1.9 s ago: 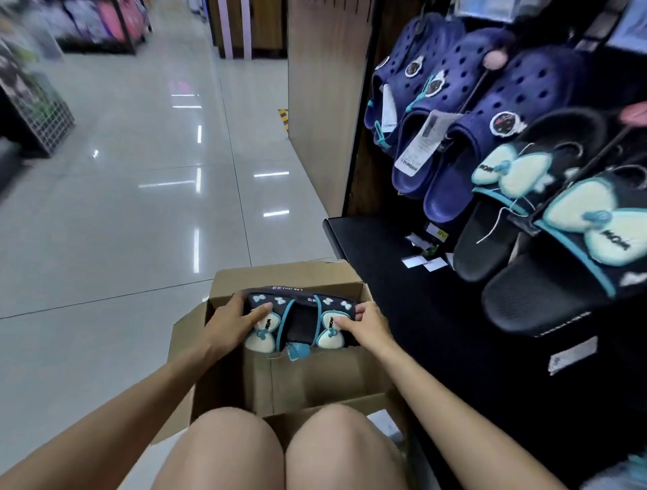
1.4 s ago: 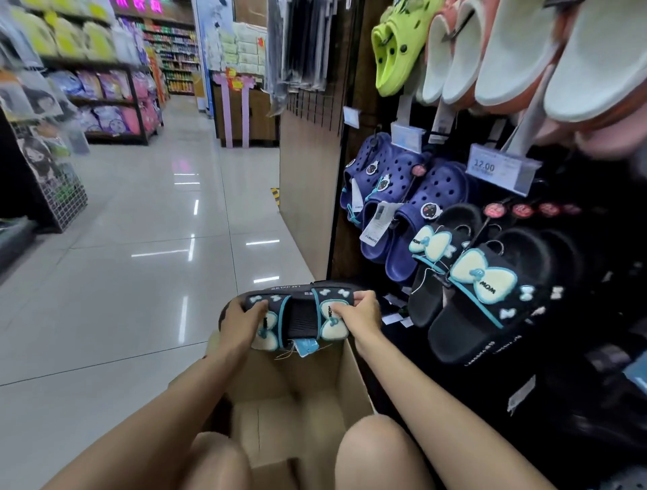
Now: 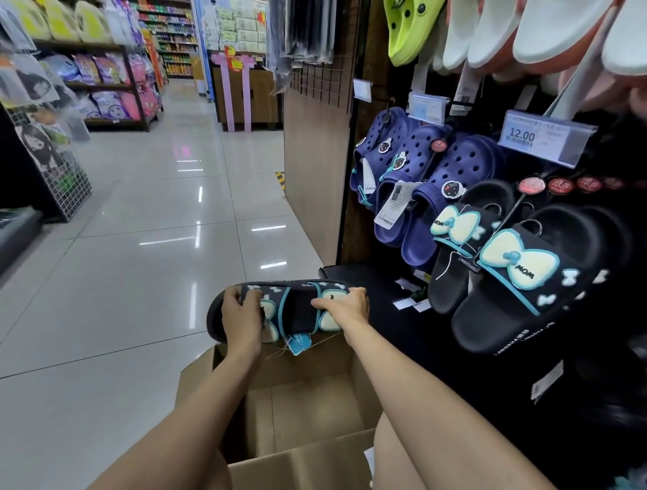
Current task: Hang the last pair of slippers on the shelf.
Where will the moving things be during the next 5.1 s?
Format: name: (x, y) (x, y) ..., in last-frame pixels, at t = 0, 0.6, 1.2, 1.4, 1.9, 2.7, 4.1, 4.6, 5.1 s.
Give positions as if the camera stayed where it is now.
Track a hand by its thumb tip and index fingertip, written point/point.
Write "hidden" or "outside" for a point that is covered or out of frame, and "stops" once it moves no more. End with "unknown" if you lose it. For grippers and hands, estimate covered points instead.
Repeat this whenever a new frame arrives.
pair of black slippers with bows: (291, 311) (297, 315) (292, 315) (289, 315) (287, 306) (275, 302) (255, 291) (267, 312) (294, 357)
left hand: (254, 291)/(254, 291) (249, 301)/(253, 307) (224, 301)/(228, 308) (217, 299)/(221, 303) (252, 292)/(227, 290) (261, 316)/(245, 309) (245, 297)/(244, 291) (253, 302)/(258, 295) (290, 316)/(295, 326)
right hand: (311, 302)/(348, 291) (316, 300)/(351, 285) (326, 300)/(359, 280) (328, 301)/(359, 285) (329, 291)/(351, 286) (317, 314)/(320, 291) (295, 310)/(286, 312) (323, 313)/(321, 325) (332, 329)/(334, 339)

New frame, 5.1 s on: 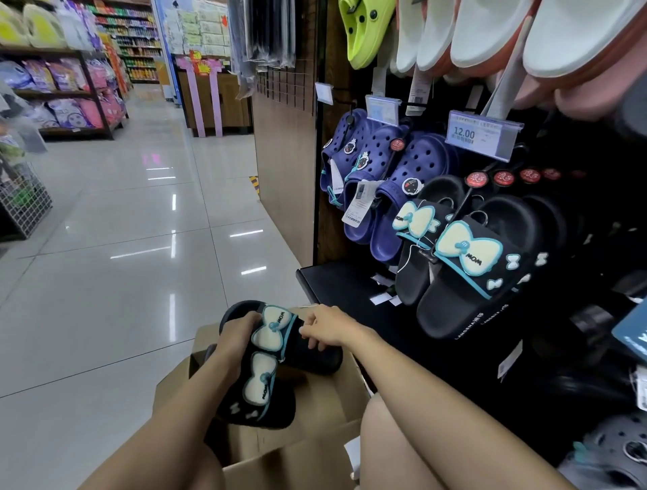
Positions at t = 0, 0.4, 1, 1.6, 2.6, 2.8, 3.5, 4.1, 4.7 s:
pair of black slippers with bows: (268, 359) (286, 346) (369, 351) (389, 378) (387, 379) (388, 377) (341, 339) (285, 330) (231, 325)
black plastic hanger with red label: hidden hidden hidden outside outside outside (434, 431) (339, 401) (285, 351)
left hand: (261, 319)/(266, 328) (285, 311)/(291, 321) (370, 318)/(374, 326) (396, 344)/(396, 351) (390, 344)/(390, 348) (389, 341)/(392, 345) (340, 303)/(343, 315) (278, 293)/(286, 303) (218, 291)/(227, 304)
right hand: (305, 328)/(307, 337) (349, 349)/(347, 356) (453, 465)/(448, 472) outside outside outside (451, 439)/(458, 421) (366, 389)/(365, 372) (305, 325)/(296, 309)

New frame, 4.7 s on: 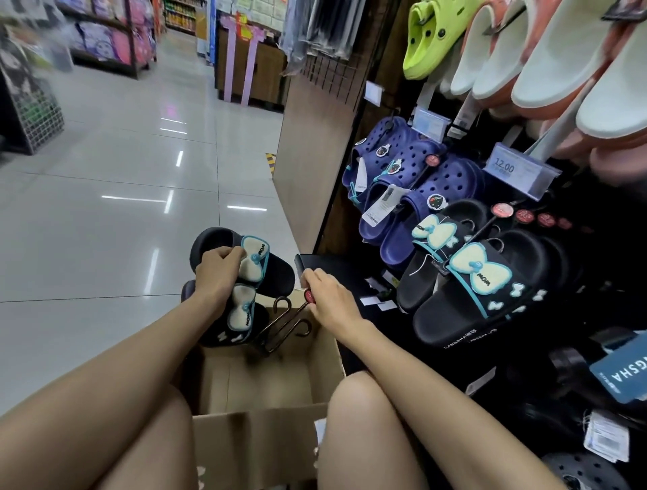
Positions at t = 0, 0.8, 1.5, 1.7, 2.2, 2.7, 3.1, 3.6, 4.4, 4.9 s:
pair of black slippers with bows: (245, 286) (252, 302) (272, 310) (275, 312) (270, 316) (272, 302) (275, 302) (284, 301) (280, 311) (287, 304)
black plastic hanger with red label: (286, 322) (271, 346) (295, 319) (301, 315) (297, 306) (294, 290) (295, 288) (299, 288) (292, 299) (299, 294)
left hand: (240, 251)/(245, 266) (252, 266)/(254, 279) (268, 282)/(274, 281) (279, 290)/(274, 264) (297, 298)/(291, 296) (287, 274)/(279, 277) (282, 265)/(275, 270) (291, 269)/(277, 262) (284, 262)/(272, 254) (291, 265)/(279, 244)
right hand: (309, 304)/(305, 287) (283, 328)/(278, 307) (307, 304)/(291, 293) (310, 305)/(295, 294) (293, 307)/(277, 281) (286, 294)/(295, 281) (287, 293)/(299, 284) (296, 298)/(308, 284) (288, 299)/(298, 282) (292, 289)/(304, 276)

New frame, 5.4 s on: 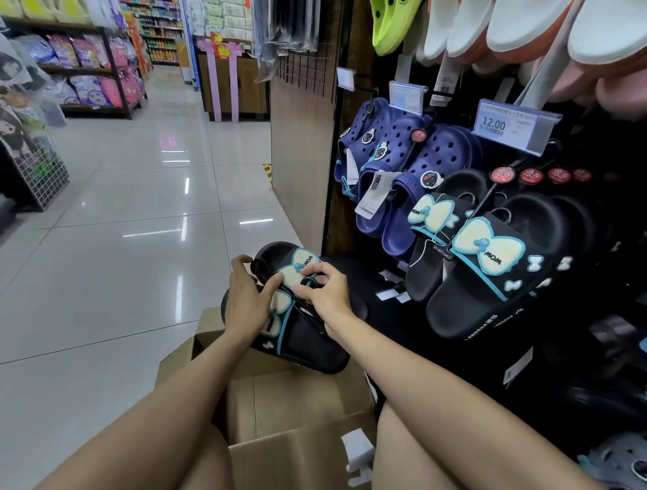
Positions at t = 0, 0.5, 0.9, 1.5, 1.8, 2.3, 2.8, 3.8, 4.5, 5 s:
pair of black slippers with bows: (293, 309) (291, 307) (298, 315) (305, 325) (304, 322) (292, 328) (290, 324) (296, 317) (294, 313) (280, 316)
black plastic hanger with red label: (294, 302) (296, 295) (303, 295) (305, 290) (303, 290) (292, 295) (288, 294) (290, 291) (282, 287) (269, 288)
left hand: (279, 272)/(253, 262) (277, 273)/(270, 284) (287, 277)/(282, 279) (295, 284)/(285, 292) (295, 284)/(286, 294) (298, 286)/(278, 298) (289, 286)/(278, 297) (287, 279)/(284, 295) (272, 273)/(277, 286) (257, 274)/(260, 280)
right hand: (291, 288)/(301, 276) (298, 281)/(306, 271) (307, 283)/(313, 274) (311, 279)/(317, 270) (308, 277)/(312, 268) (295, 277)/(298, 269) (301, 277)/(297, 265) (305, 268)/(304, 259) (298, 273)/(295, 264) (293, 287)/(287, 276)

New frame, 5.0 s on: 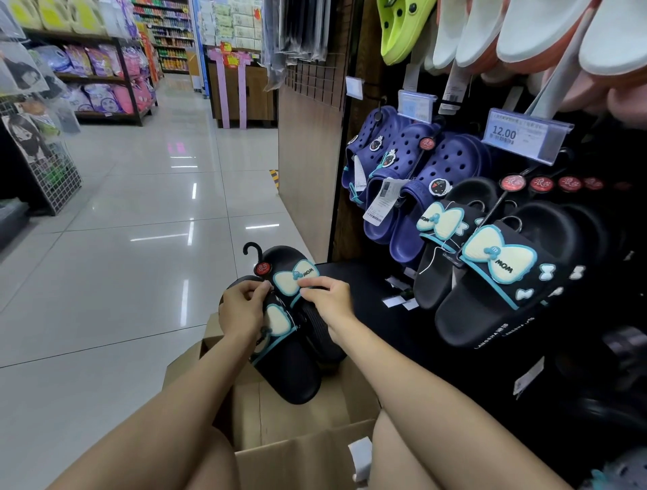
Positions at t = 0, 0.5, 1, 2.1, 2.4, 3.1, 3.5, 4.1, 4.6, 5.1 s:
pair of black slippers with bows: (288, 321) (290, 318) (284, 311) (287, 330) (286, 345) (342, 331) (407, 364) outside outside hidden
black plastic hanger with red label: (278, 293) (283, 296) (268, 286) (289, 300) (295, 312) (342, 291) (423, 319) outside hidden hidden
left hand: (266, 279)/(269, 286) (267, 291)/(276, 291) (247, 282)/(261, 280) (271, 293)/(280, 298) (281, 308)/(288, 314) (310, 283)/(304, 288) (371, 297)/(372, 300) (567, 427)/(574, 432) outside unknown
right hand: (301, 293)/(296, 281) (311, 294)/(305, 284) (308, 296)/(303, 287) (295, 293)/(295, 291) (300, 288)/(300, 288) (338, 262)/(349, 264) (425, 290)/(434, 299) outside unknown

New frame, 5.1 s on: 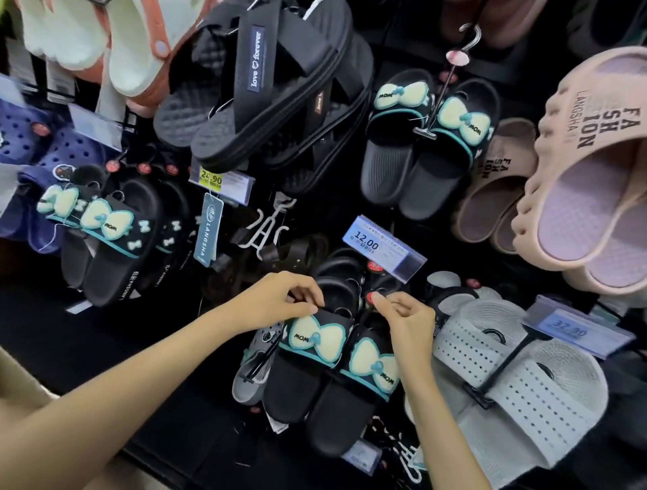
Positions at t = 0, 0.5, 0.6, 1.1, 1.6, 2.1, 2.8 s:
pair of black slippers with bows: (336, 362) (340, 345) (341, 344) (332, 330) (329, 323) (327, 317) (329, 328)
black plastic hanger with red label: (364, 313) (367, 302) (369, 300) (354, 286) (351, 286) (349, 282) (356, 285)
left hand: (316, 308)/(323, 308) (332, 301)/(337, 282) (334, 297)/(340, 278) (316, 287)/(321, 271) (311, 294)/(315, 279) (310, 284)/(312, 270) (304, 303)/(319, 273)
right hand: (372, 292)/(379, 314) (383, 274)/(388, 293) (385, 271)/(390, 291) (369, 257)/(373, 247) (364, 260)/(368, 253) (366, 259)/(366, 264) (367, 266)/(385, 267)

